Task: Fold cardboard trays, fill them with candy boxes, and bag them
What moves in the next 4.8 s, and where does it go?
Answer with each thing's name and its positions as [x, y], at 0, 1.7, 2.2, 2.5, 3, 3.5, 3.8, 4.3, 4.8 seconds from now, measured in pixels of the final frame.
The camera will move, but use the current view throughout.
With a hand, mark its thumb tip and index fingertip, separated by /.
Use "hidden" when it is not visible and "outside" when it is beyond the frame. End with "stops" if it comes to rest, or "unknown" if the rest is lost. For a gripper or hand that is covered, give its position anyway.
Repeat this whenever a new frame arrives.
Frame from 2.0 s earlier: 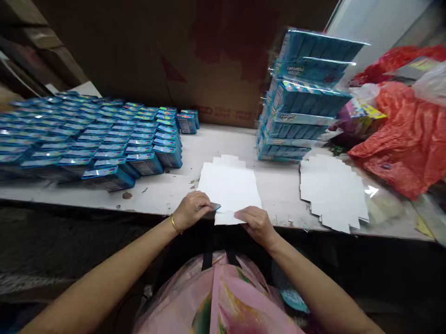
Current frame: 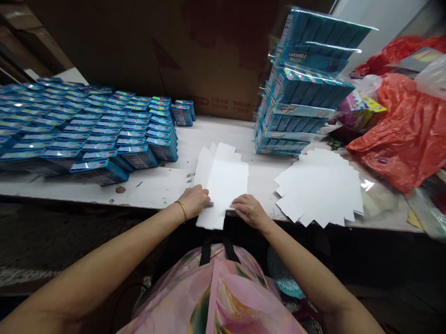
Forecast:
white and teal cardboard tray: [222, 186] [216, 172] [213, 175] [212, 179] [213, 202] [199, 216] [198, 216] stops
left hand: [208, 201]/[204, 207] [216, 202]/[213, 205] [220, 212]/[217, 209] [207, 163]/[202, 155] [200, 174]/[204, 172] [203, 179]/[201, 181] [200, 180]/[198, 175] [199, 182]/[195, 173] [197, 181]/[191, 174]
right hand: [235, 209]/[231, 207] [223, 201]/[222, 203] [223, 199]/[223, 199] [231, 155]/[233, 151] [224, 172]/[216, 166] [216, 181]/[213, 182] [211, 180]/[208, 180] [208, 182]/[214, 166] [204, 181]/[208, 178]

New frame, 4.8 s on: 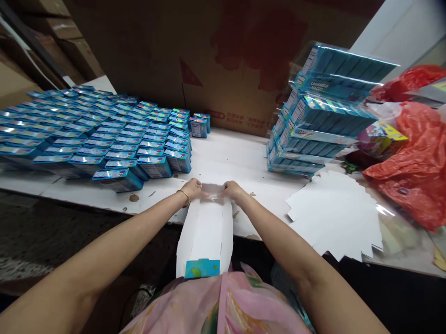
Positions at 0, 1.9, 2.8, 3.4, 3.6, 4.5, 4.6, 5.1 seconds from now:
white and teal cardboard tray: [206, 234] [206, 234] [222, 212] [226, 200] stops
left hand: [210, 196]/[204, 187] [201, 199]/[201, 191] [209, 248]/[209, 242] [198, 220]/[197, 219] [198, 218]/[197, 220] [214, 208]/[209, 215] [213, 207]/[212, 208] [220, 217]/[215, 218]
right hand: [217, 197]/[220, 193] [209, 195]/[208, 196] [239, 190]/[238, 185] [252, 195]/[254, 193] [242, 215]/[238, 203] [228, 205]/[229, 203] [230, 208]/[229, 203] [233, 216]/[236, 212]

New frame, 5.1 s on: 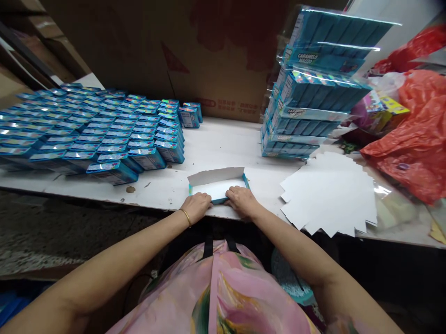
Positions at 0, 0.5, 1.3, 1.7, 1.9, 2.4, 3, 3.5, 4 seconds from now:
white and teal cardboard tray: [217, 186] [222, 192] [215, 181] [215, 183] [216, 186] [216, 189] [208, 185] [197, 181] [198, 183]
pair of blue candy boxes: [190, 115] [190, 115] [190, 115] [190, 115] [190, 115] [190, 115] [190, 115] [182, 114] [197, 133]
left hand: [212, 203]/[208, 204] [206, 195]/[217, 187] [212, 199]/[212, 189] [210, 197]/[205, 198] [212, 198]/[205, 200] [205, 179]/[207, 181] [199, 180]/[200, 178] [190, 187]/[185, 170] [192, 186]/[190, 172]
right hand: [225, 202]/[228, 198] [236, 179]/[231, 181] [230, 191]/[230, 188] [227, 195]/[232, 190] [227, 196]/[232, 193] [228, 174]/[226, 176] [219, 183]/[222, 167] [178, 118]/[182, 98] [196, 135]/[198, 118]

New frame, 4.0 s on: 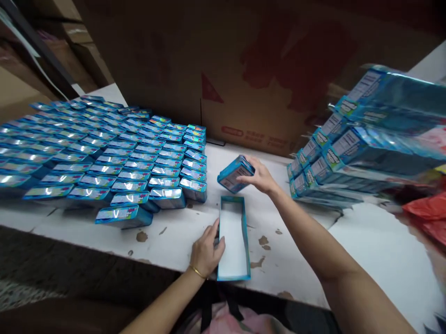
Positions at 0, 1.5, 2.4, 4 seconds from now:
white and teal cardboard tray: [233, 239] [239, 255] [241, 258] [238, 264]
pair of blue candy boxes: [236, 174] [241, 210] stops
pair of blue candy boxes: [194, 186] [197, 190] [242, 235] [240, 261]
pair of blue candy boxes: [195, 163] [195, 163] [195, 163] [246, 283]
left hand: [222, 238]/[220, 218] [176, 220]/[170, 201] [228, 266]/[224, 238] [223, 271]/[223, 250]
right hand: [235, 177]/[238, 156] [188, 200]/[196, 177] [245, 257]/[236, 224] [259, 316]/[247, 254]

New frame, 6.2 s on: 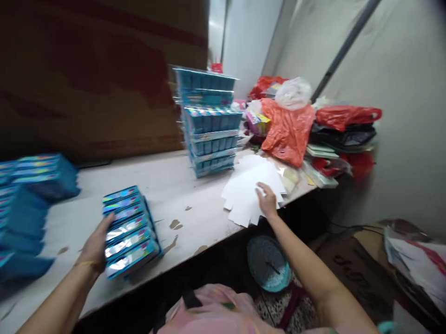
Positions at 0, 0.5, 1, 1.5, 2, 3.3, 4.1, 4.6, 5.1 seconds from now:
white and teal cardboard tray: [136, 243] [138, 246] [141, 249] [144, 254] stops
pair of blue candy boxes: [123, 200] [126, 204] [130, 209] [135, 214] stops
pair of blue candy boxes: [126, 224] [129, 228] [133, 233] [136, 239] stops
pair of blue candy boxes: [131, 252] hidden hidden hidden [142, 277] stops
clear plastic bag: hidden [292, 174] [296, 152] [202, 160] [137, 221] [124, 194] [144, 187] [142, 196] [140, 198]
right hand: [257, 191]/[256, 184] [280, 172]/[285, 174] [296, 144]/[294, 145] [217, 172]/[217, 175] [156, 262]/[151, 243] [170, 187]/[173, 188] [166, 197]/[165, 198] [169, 207]/[170, 205] [166, 214]/[164, 216]

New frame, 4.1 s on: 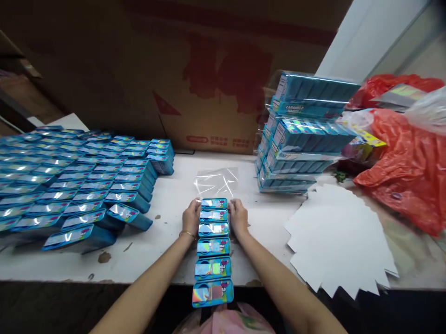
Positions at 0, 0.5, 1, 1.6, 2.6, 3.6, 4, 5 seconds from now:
clear plastic bag: [216, 184] [212, 191] [211, 194] [210, 194] [206, 186] [208, 191] stops
left hand: [202, 202]/[203, 200] [197, 212]/[197, 209] [195, 218]/[197, 219] [194, 214]/[195, 215] [193, 208]/[195, 211] [192, 228]/[193, 224] [191, 223]/[189, 225] [187, 230]/[190, 228]
right hand: [231, 201]/[230, 202] [232, 213]/[232, 209] [228, 219]/[226, 220] [228, 212]/[227, 216] [228, 207]/[227, 213] [227, 222]/[227, 227] [226, 223]/[226, 227] [227, 226]/[229, 231]

